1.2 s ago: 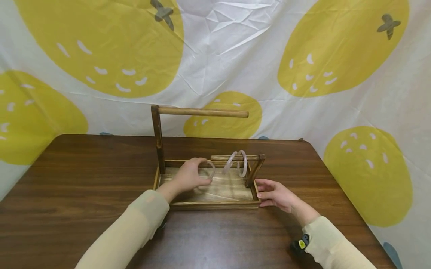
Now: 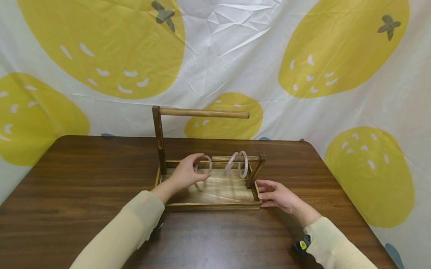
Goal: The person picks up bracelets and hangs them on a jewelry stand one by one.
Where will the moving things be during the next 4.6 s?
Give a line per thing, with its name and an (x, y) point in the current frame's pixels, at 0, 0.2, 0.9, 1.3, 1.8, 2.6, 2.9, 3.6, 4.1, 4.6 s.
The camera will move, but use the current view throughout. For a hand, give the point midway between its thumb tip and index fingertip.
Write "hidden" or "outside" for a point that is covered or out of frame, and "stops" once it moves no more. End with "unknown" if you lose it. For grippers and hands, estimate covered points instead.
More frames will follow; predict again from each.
translucent pale pink bangle: (203, 167) (204, 167) (202, 164) (202, 163) (203, 161) (206, 159) (209, 159) (215, 158) (219, 158) (222, 160)
left hand: (210, 163) (210, 162) (208, 160) (208, 159) (209, 156) (212, 155) (214, 155) (221, 155) (223, 155) (225, 156)

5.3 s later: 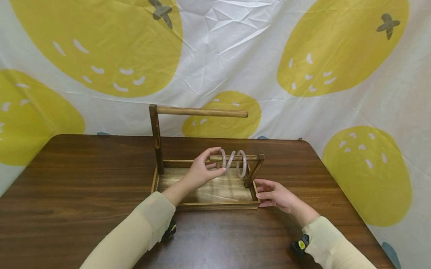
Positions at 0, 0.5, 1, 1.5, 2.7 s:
left hand: (225, 157) (227, 158) (227, 158) (224, 156) (205, 154)

